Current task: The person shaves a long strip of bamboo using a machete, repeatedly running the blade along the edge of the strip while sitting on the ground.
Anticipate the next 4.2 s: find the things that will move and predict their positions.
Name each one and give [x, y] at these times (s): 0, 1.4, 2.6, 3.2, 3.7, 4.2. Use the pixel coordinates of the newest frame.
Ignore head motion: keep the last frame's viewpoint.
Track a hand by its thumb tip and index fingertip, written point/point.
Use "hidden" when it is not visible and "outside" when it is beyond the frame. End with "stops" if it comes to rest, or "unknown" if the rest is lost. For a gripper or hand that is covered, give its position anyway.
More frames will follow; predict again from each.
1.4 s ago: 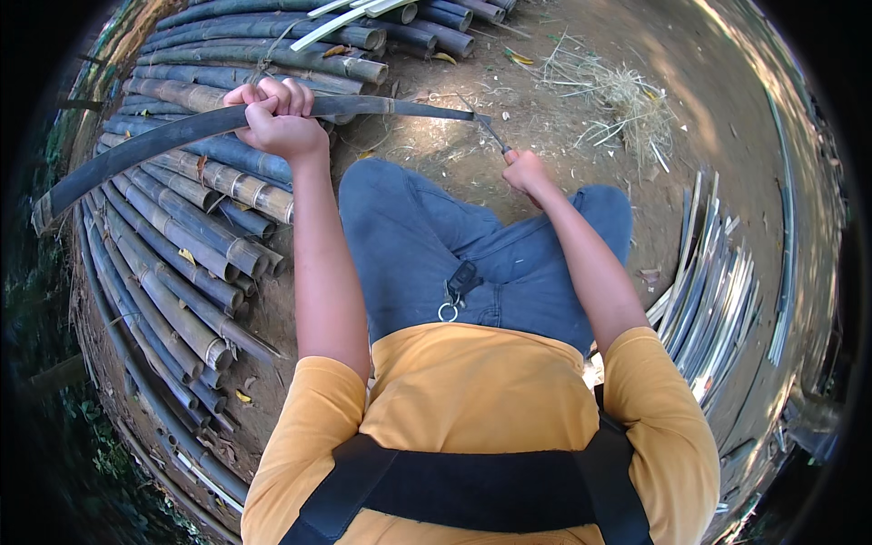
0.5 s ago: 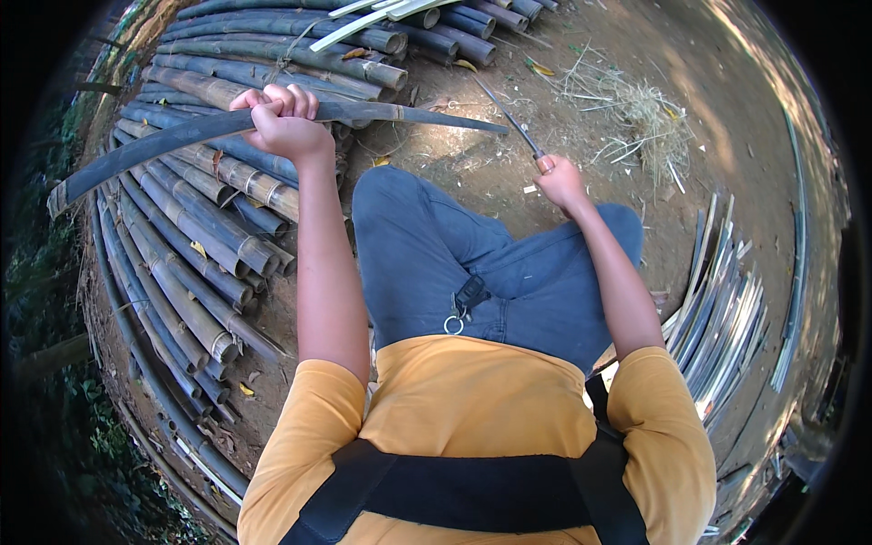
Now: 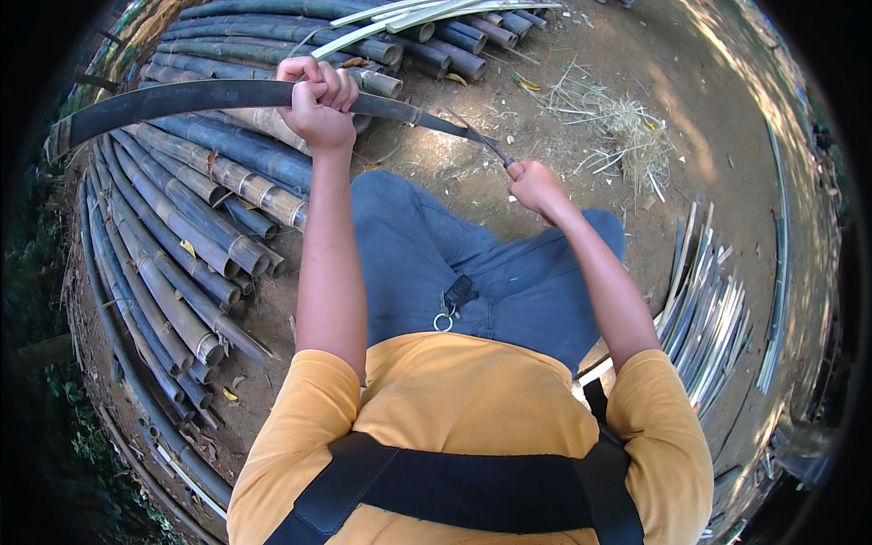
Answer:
long bamboo strip: [327, 98] [312, 95] [293, 64] [282, 68] [277, 83] [277, 114]
left hand: [318, 82]/[312, 76] [301, 76]/[298, 84] [298, 49]/[295, 53] [298, 53]/[295, 57] [218, 67]/[245, 48] [189, 115]/[232, 109]
right hand: [511, 181]/[519, 182] [498, 201]/[506, 202] [494, 178]/[500, 175] [484, 182]/[489, 181] [502, 179]/[507, 177] [487, 189]/[498, 188]

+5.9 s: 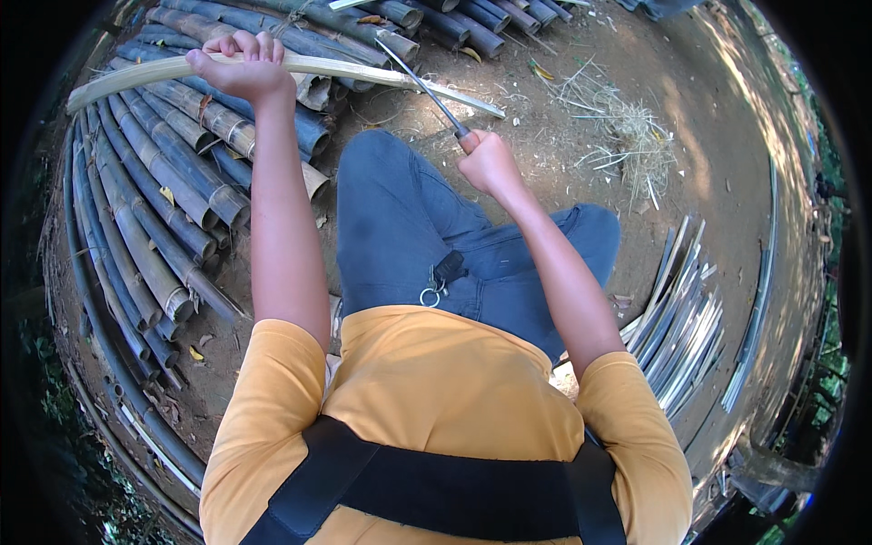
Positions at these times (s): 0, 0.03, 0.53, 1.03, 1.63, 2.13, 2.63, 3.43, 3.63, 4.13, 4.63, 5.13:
long bamboo strip: [293, 63] [292, 66] [294, 85] [290, 79] [310, 70] [332, 60] [336, 66] [326, 69] [327, 71] [324, 68] [327, 59] [320, 56]
machete with reddish handle: [440, 106] [437, 106] [407, 112] [435, 114] [494, 129] [476, 122] [462, 114] [462, 114] [466, 114] [474, 120] [489, 126] [469, 121]
left hand: [184, 63]/[229, 51] [181, 65]/[226, 53] [169, 95]/[210, 81] [167, 87]/[212, 72] [167, 69]/[212, 58] [164, 54]/[211, 45] [165, 52]/[207, 47] [159, 62]/[201, 55] [158, 65]/[200, 60] [160, 62]/[204, 56] [167, 47]/[214, 40] [166, 45]/[215, 35]
right hand: [466, 142]/[467, 150] [464, 143]/[464, 151] [442, 139]/[445, 144] [461, 145]/[464, 151] [502, 155]/[505, 161] [488, 157]/[488, 159] [478, 149]/[474, 154] [474, 145]/[474, 150] [478, 146]/[479, 150] [482, 148]/[482, 150] [494, 152]/[494, 156] [488, 151]/[489, 156]

